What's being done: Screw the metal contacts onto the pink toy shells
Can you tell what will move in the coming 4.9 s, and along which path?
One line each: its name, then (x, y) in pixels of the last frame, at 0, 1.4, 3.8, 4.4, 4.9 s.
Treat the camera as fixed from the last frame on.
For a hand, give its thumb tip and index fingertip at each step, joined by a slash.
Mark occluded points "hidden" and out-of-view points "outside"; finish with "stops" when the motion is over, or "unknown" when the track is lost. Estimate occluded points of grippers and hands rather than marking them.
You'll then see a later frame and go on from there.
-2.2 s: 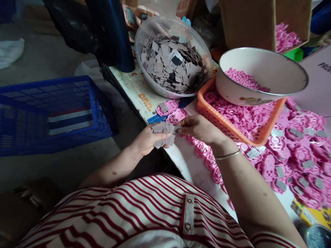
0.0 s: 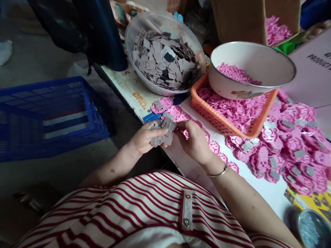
right hand: (176, 131)/(173, 125) (177, 123)/(180, 128) unknown

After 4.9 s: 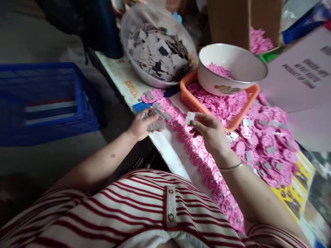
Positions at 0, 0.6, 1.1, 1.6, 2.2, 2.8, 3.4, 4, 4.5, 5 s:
stack of grey metal contacts: (157, 120) (147, 131) (154, 133) (165, 142) (171, 145) (163, 141) (173, 148) (176, 154) (175, 152) (177, 158)
grey metal contact plate: (190, 118) (173, 118) (176, 123) stops
grey metal contact plate: hidden hidden hidden (173, 135) (187, 136) (180, 134) (184, 136) stops
grey metal contact plate: hidden hidden hidden hidden hidden hidden (184, 144) (188, 156) (190, 147) (189, 149)
left hand: (163, 112)/(159, 112) (155, 123)/(151, 123) (162, 125)/(157, 127) (179, 139)/(174, 136) (183, 140)/(178, 138) (174, 136)/(171, 134) (186, 147)/(178, 142) (187, 154)/(182, 149) (188, 152)/(181, 147) (191, 159)/(187, 152)
right hand: (191, 120)/(192, 116) (177, 119)/(177, 117) (181, 123)/(182, 123) (175, 132)/(176, 136) (192, 135)/(190, 134) (186, 140)/(182, 138) (187, 142)/(186, 144) (188, 158)/(189, 155) (194, 145)/(194, 144) (188, 150)/(188, 149)

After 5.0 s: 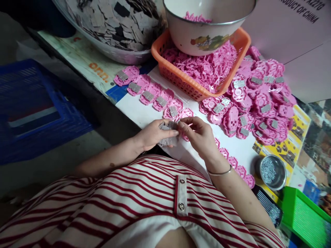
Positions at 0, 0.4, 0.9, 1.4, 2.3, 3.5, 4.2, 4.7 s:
stack of grey metal contacts: (168, 135) (169, 136) (169, 134) (170, 134) (171, 137) (184, 145) (192, 149) (190, 151)
grey metal contact plate: (175, 126) (190, 127) (189, 136) stops
grey metal contact plate: hidden hidden hidden (178, 130) (199, 141) hidden (202, 147) (202, 147)
grey metal contact plate: hidden hidden hidden hidden hidden (196, 137) (215, 149) (212, 151)
left hand: (182, 132)/(178, 127) (181, 133)/(177, 128) (182, 131)/(176, 127) (182, 129)/(177, 123) (183, 134)/(178, 128) (195, 143)/(191, 136) (207, 151)/(197, 143) (205, 153)/(197, 145)
right hand: (177, 124)/(178, 124) (194, 122)/(191, 122) (195, 125)/(193, 125) (180, 129)/(183, 134) (200, 147)/(199, 143) (206, 136)/(202, 141) (217, 148)/(213, 146) (216, 151)/(215, 155)

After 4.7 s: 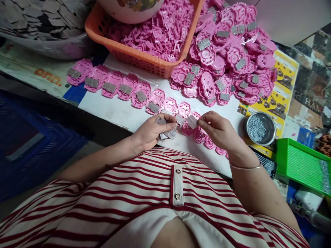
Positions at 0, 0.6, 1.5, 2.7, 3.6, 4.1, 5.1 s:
stack of grey metal contacts: (167, 128) (164, 123) (167, 130) (175, 136) (185, 139) (187, 141) (191, 146)
grey metal contact plate: (192, 122) (191, 125) (190, 129) stops
grey metal contact plate: hidden (170, 126) (204, 137) hidden hidden (203, 143) (203, 143)
grey metal contact plate: hidden hidden hidden (187, 124) (210, 140) (214, 147) (214, 147)
left hand: (180, 125)/(174, 120) (173, 114)/(169, 113) (179, 126)/(172, 121) (187, 129)/(184, 125) (196, 136)/(190, 129) (200, 138)/(193, 133) (205, 144)/(199, 140)
right hand: (194, 121)/(196, 125) (171, 128)/(179, 128) (202, 131)/(199, 131) (190, 128)/(190, 123) (218, 144)/(218, 137) (218, 140)/(219, 138) (208, 151)/(209, 139)

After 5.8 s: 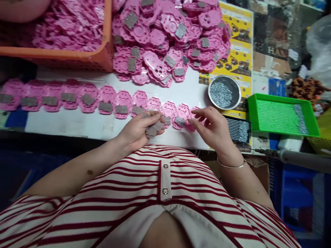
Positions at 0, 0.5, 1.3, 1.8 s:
stack of grey metal contacts: (154, 127) (154, 130) (155, 141) (150, 135)
grey metal contact plate: hidden (163, 121) (171, 141) (206, 127)
left hand: (161, 116)/(160, 116) (166, 124)/(167, 118) (173, 145)/(168, 142) (167, 136)/(163, 130)
right hand: (186, 120)/(187, 112) (162, 122)/(162, 122) (174, 142)/(168, 136) (204, 130)/(209, 122)

